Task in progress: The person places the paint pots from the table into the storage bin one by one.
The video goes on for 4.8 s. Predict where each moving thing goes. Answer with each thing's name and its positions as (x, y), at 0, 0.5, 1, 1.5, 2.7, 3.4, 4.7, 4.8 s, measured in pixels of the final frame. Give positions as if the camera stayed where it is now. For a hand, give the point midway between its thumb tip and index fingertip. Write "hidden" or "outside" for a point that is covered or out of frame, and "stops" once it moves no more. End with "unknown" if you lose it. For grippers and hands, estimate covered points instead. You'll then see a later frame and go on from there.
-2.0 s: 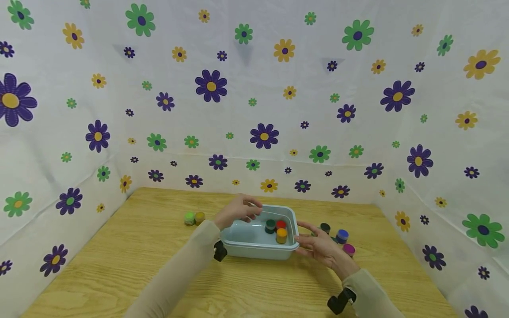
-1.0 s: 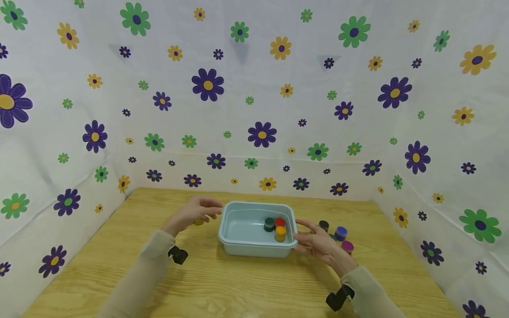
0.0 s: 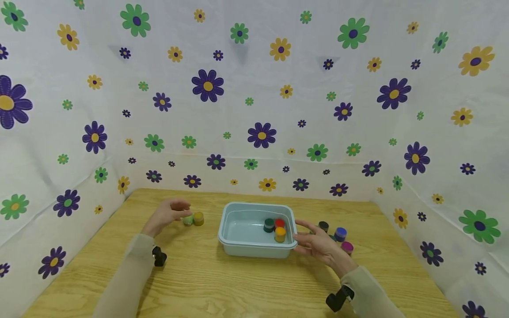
light green paint pot: (188, 220) (189, 218) (187, 218) (184, 212) (212, 203) (235, 210) (261, 225) (262, 226)
left hand: (194, 207) (195, 213) (194, 215) (191, 208) (219, 202) (242, 209) (266, 224) (266, 224)

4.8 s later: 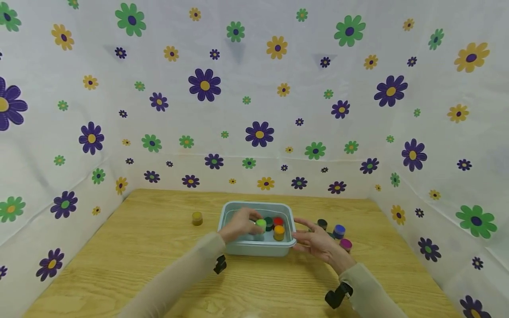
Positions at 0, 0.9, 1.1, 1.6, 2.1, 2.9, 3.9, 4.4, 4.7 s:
light green paint pot: (261, 225) (264, 231) (264, 232) stops
left hand: (265, 223) (267, 229) (267, 230) (268, 228) (267, 215) (239, 203) (204, 203) (201, 209) (203, 213)

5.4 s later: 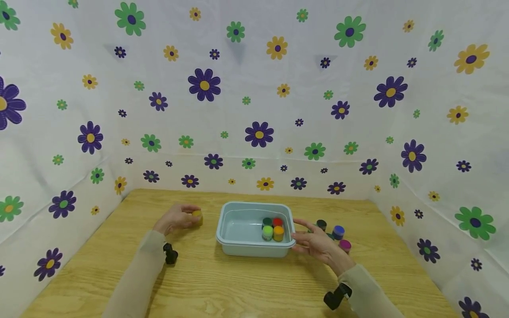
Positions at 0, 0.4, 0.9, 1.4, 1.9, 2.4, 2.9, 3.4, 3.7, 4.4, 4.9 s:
ochre yellow paint pot: (196, 216) (201, 210) (210, 205) (216, 199) (224, 197) (235, 201) (245, 209) (252, 216) (252, 220) (254, 224) (256, 223)
left hand: (204, 212) (207, 207) (217, 203) (224, 196) (231, 196) (241, 199) (251, 208) (257, 214) (257, 218) stops

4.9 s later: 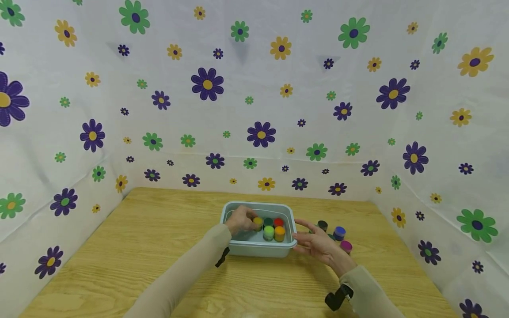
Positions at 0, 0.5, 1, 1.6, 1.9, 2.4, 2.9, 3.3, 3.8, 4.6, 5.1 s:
left hand: (260, 221) (260, 220) (258, 216) (255, 204) (251, 200) (239, 197) (229, 205) (226, 212) stops
right hand: (295, 224) (295, 224) (295, 224) (295, 224) (295, 224) (296, 225) (305, 222) (315, 218) (329, 221) (345, 229) (341, 241)

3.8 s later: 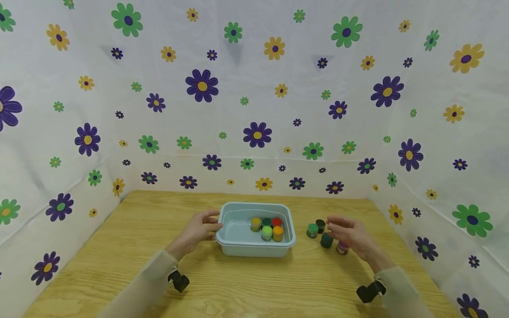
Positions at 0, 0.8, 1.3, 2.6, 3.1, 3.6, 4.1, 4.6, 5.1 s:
magenta paint pot: (343, 247) (343, 247) (342, 246) (336, 239) (316, 231) (298, 221) (280, 218) (266, 218) (257, 224)
right hand: (327, 220) (342, 228) (339, 239) (332, 236) (314, 227) (297, 218) (279, 217) (265, 216) (256, 221)

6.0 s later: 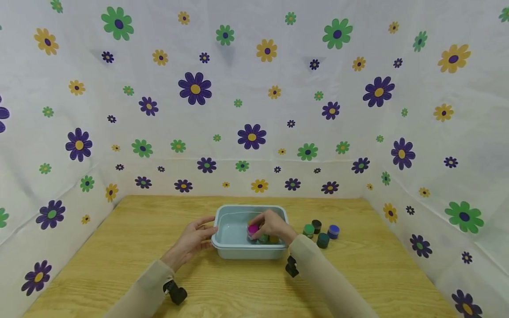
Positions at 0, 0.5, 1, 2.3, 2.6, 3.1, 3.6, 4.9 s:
right hand: (252, 229) (252, 230) (254, 224) (287, 213) (300, 214) (316, 222) (318, 234) (311, 239)

